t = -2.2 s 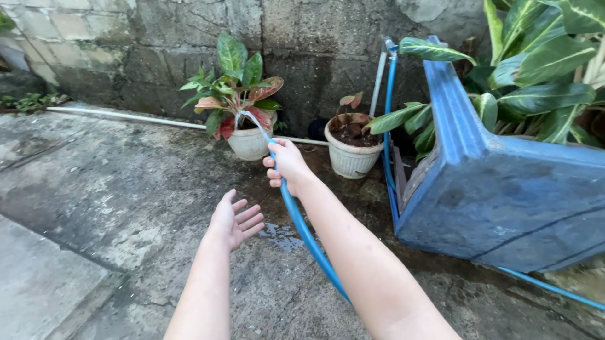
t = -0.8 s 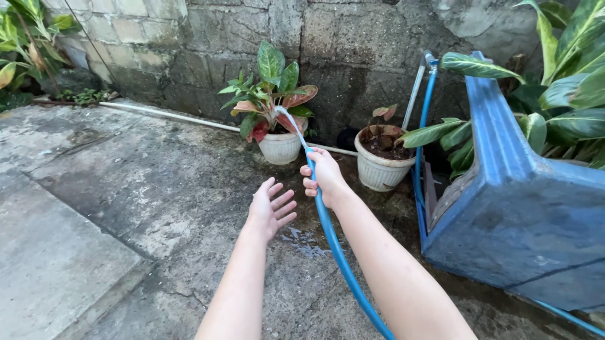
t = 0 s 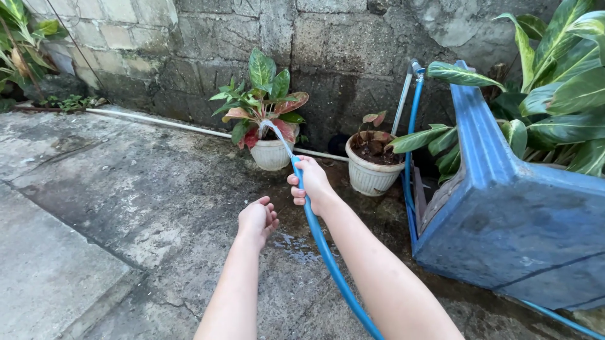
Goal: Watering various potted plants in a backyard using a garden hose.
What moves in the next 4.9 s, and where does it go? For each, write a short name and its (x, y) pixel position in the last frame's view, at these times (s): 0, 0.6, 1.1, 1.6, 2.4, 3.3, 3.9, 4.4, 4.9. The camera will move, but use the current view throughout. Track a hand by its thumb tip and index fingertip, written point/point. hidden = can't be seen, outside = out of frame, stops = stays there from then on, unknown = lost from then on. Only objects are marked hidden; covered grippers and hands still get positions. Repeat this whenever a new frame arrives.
left hand: (270, 217)/(268, 198) (265, 202)/(270, 195) (268, 174)/(276, 170) (276, 172)/(286, 176) (283, 181)/(283, 178) (283, 182)/(277, 179) (285, 183)/(281, 182) stops
right hand: (297, 163)/(293, 160) (297, 166)/(293, 162) (299, 168)/(294, 165) (301, 167)/(295, 163) (302, 172)/(298, 169) (307, 170)/(302, 167) (309, 170)/(305, 167) (308, 173)/(304, 170) (305, 174)/(300, 173)

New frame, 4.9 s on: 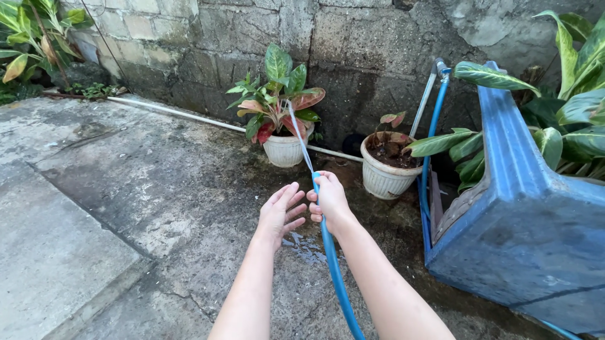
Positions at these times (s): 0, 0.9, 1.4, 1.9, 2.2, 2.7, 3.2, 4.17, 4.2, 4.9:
left hand: (294, 185)/(292, 186) (291, 187)/(288, 187) (290, 187)/(289, 187) (290, 187)/(290, 188) (290, 187)/(289, 189) (290, 188)/(289, 190) (289, 189)/(289, 190) (296, 207)/(286, 192) (296, 207)/(286, 192) (288, 193)/(291, 195)

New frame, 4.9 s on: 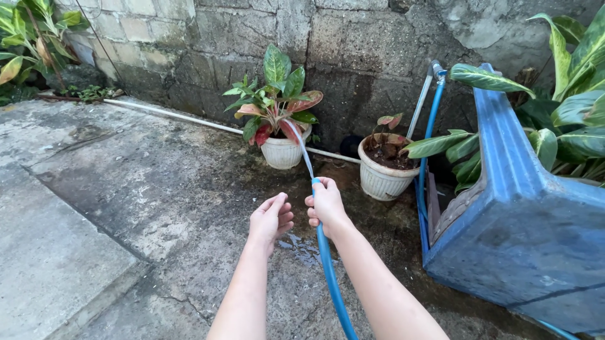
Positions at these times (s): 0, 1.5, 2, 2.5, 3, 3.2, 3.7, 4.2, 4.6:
left hand: (283, 196)/(286, 198) (267, 220)/(268, 200) (255, 220)/(258, 200) (266, 216)/(260, 204) (272, 204)/(274, 203) (273, 205)/(275, 205) (276, 203)/(278, 207) (257, 200)/(273, 205) (258, 198)/(272, 203)

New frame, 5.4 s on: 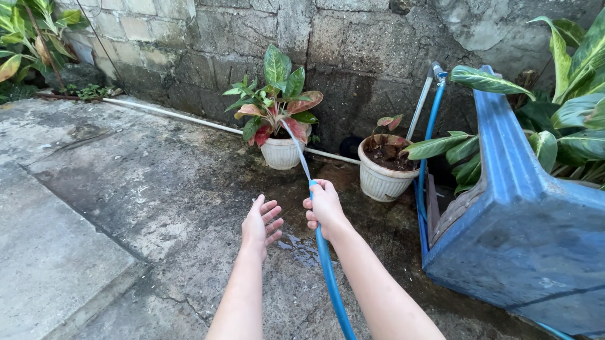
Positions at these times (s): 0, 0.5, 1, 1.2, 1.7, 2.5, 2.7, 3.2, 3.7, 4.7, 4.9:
left hand: (261, 196)/(275, 202) (262, 196)/(276, 202) (275, 205)/(278, 201) (273, 216)/(276, 201) (270, 221)/(281, 204) (272, 190)/(275, 190) (268, 193)/(272, 194) (288, 191)/(293, 195) (301, 189)/(308, 207) (287, 192)/(290, 200) (286, 191)/(290, 199)

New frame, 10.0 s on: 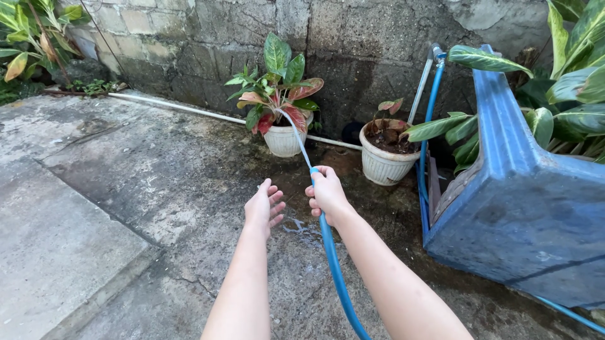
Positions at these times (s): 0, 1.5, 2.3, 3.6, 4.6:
left hand: (268, 181)/(276, 189) (279, 210)/(280, 185) (271, 209)/(278, 201) (276, 195)/(277, 198) (278, 196)/(277, 199)

